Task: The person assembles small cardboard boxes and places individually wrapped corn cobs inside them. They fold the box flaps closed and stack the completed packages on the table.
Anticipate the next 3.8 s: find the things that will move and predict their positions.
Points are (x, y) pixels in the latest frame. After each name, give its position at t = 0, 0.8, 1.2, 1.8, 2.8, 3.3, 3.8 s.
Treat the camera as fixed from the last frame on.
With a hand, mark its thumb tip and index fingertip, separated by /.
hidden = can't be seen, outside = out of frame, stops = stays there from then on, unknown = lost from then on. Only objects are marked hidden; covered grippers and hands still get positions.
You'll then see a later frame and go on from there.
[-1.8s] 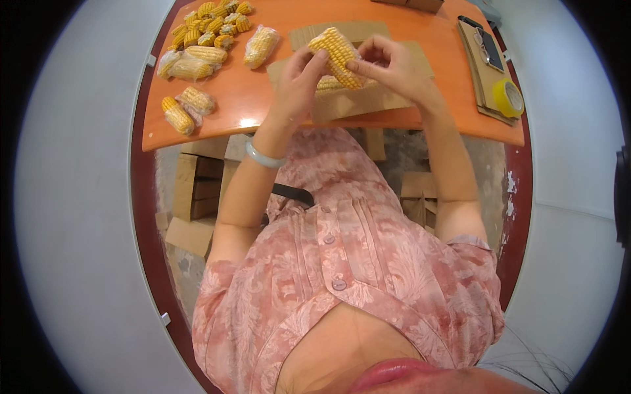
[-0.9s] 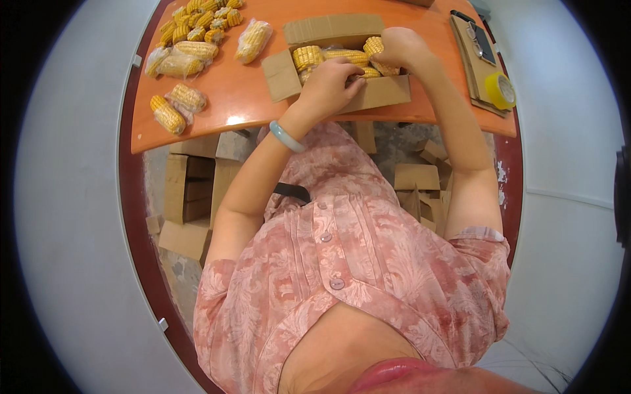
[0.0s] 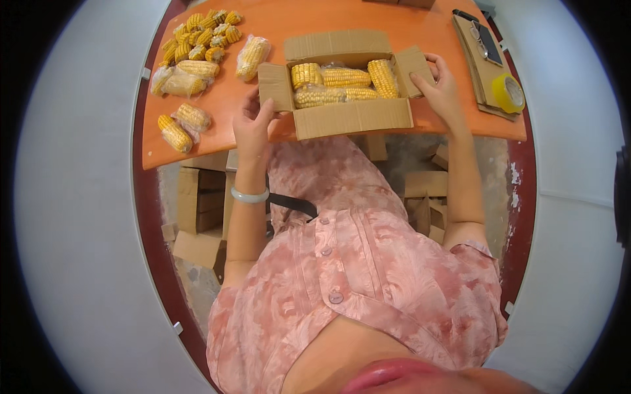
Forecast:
left hand: (271, 100)/(268, 88) (306, 103)/(308, 92) (318, 109)/(319, 85) (335, 110)/(325, 91) (339, 111)/(346, 82) (336, 114)/(343, 81) (332, 116)/(337, 81)
right hand: (408, 74)/(415, 59) (390, 77)/(397, 52) (390, 84)/(383, 81) (363, 95)/(370, 101) (348, 116)/(347, 123) (368, 122)/(377, 97) (356, 111)/(341, 65)

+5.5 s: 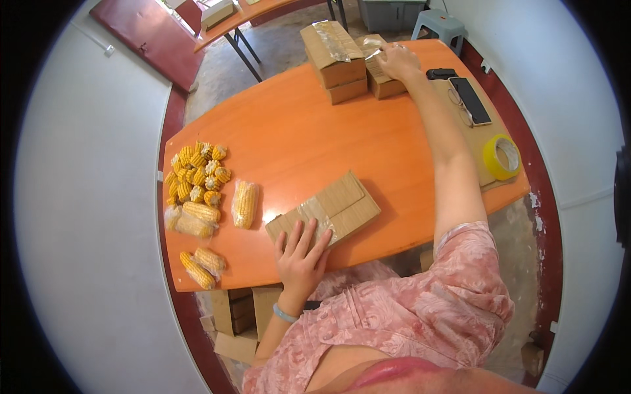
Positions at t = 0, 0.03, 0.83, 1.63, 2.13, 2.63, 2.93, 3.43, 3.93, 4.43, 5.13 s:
small cardboard box with tape across: (324, 214) (324, 214) (324, 214) (324, 215) (324, 215) (315, 224) (315, 225) (326, 211) (324, 221) (324, 231) (395, 132)
small taped cardboard box: (383, 69) (382, 69) (383, 67) (378, 60) (371, 77) stops
right hand: (378, 57)/(382, 47) (377, 55)/(383, 47) (392, 54)/(396, 54) (386, 83)/(385, 54) (400, 82)/(404, 69) (334, 230)/(318, 204) (337, 231)/(326, 210) (355, 214)/(356, 202) (346, 250)/(348, 224) (338, 235)/(322, 204) (403, 152)/(407, 82)

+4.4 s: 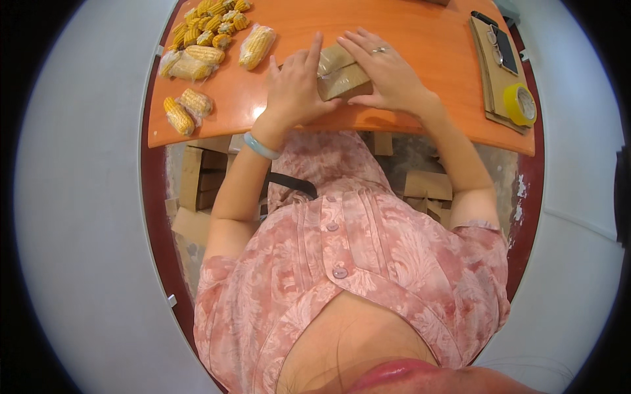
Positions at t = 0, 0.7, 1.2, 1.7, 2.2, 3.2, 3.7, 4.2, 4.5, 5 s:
small cardboard box with tape across: (340, 73) (437, 16) outside outside stops
left hand: (337, 98)/(317, 35) (297, 109)/(282, 76) (293, 124)/(292, 98) (291, 125)/(293, 99) (293, 121)/(294, 96) (292, 120)/(293, 95) (292, 119)/(293, 94) (293, 119)/(292, 94) (295, 116)/(294, 93) (276, 156)/(266, 138)
right hand: (350, 88)/(348, 47) (441, 33)/outside outside outside outside outside outside outside outside outside

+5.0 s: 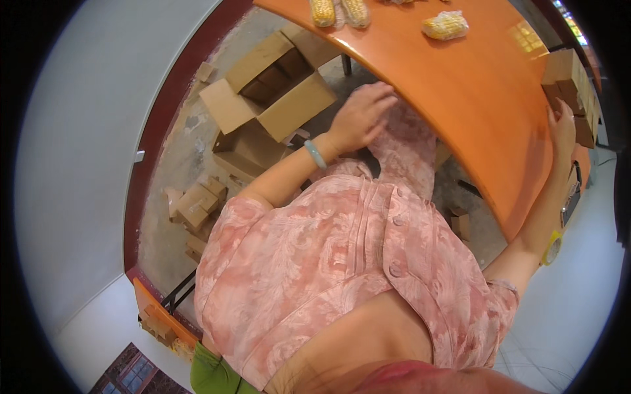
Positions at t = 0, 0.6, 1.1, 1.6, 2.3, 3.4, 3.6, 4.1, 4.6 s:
small cardboard box with loose tape: hidden hidden (253, 79) (244, 84) (254, 79) (239, 69) (229, 37) outside outside
left hand: (381, 117)/(391, 97) (272, 84)/(266, 83) (244, 61)/(231, 49) (262, 64)/(243, 63) (283, 89)/(261, 63) (215, 88)/(224, 89) (203, 69)/(220, 64) outside outside
right hand: (551, 107)/(559, 97) (459, 110)/(459, 102) (464, 115)/(463, 105) (466, 118)/(465, 107) (465, 115)/(464, 103) (460, 107)/(460, 98) (459, 108)/(459, 98) outside outside

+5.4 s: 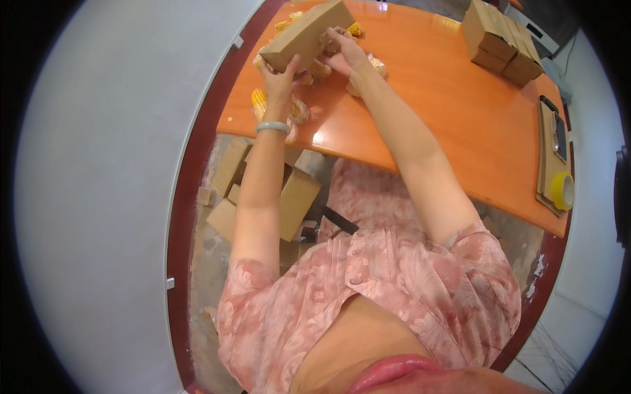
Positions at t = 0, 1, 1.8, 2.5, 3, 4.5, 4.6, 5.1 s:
small cardboard box with loose tape: (308, 35) (315, 41) (310, 38) (381, 23) (480, 97) (461, 121) (457, 124) (459, 117)
left hand: (300, 56)/(274, 50) (304, 56)/(264, 44) (307, 66)/(261, 40) (307, 109)/(266, 92) (296, 114)/(268, 93) (419, 111)/(410, 107) (427, 117)/(422, 105) (450, 126)/(456, 120)
right hand: (330, 30)/(334, 28) (335, 32)/(335, 32) (340, 31)/(344, 31) (415, 14)/(410, 9) (470, 105)/(471, 100) (495, 129)/(504, 126) (498, 132)/(505, 125) (468, 164)/(473, 165)

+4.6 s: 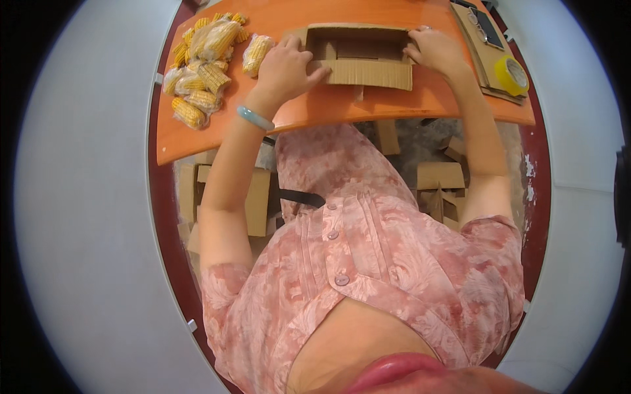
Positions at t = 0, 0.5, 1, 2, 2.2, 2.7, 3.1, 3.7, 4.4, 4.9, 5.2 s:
small cardboard box with loose tape: (357, 54) (355, 47) (352, 43) (343, 75) (342, 73) (339, 67) (339, 67) (339, 67) (339, 67) (346, 63) (347, 61)
plastic-wrapped corn cob: (256, 54) (256, 54) (256, 54) (256, 54) (256, 54) (256, 54) (259, 51) (236, 48) (320, 46) (319, 57) (334, 56)
left hand: (321, 62)/(313, 54) (350, 60)/(357, 52) (352, 58)/(347, 52) (335, 108)/(330, 89) (334, 104)/(328, 92) (316, 90)/(312, 78) (262, 56)/(249, 49) (239, 59)/(242, 47) (312, 65)/(317, 46) (298, 82)/(284, 64) (301, 85)/(289, 70)
right hand: (407, 44)/(412, 35) (386, 86)/(396, 86) (372, 106)/(366, 114) (382, 92)/(370, 36) (383, 97)/(367, 41) (383, 83)/(370, 37) (372, 76)/(364, 54) (324, 62)/(318, 43) (321, 23)/(317, 22) (321, 65)/(325, 56) (315, 66)/(317, 63)

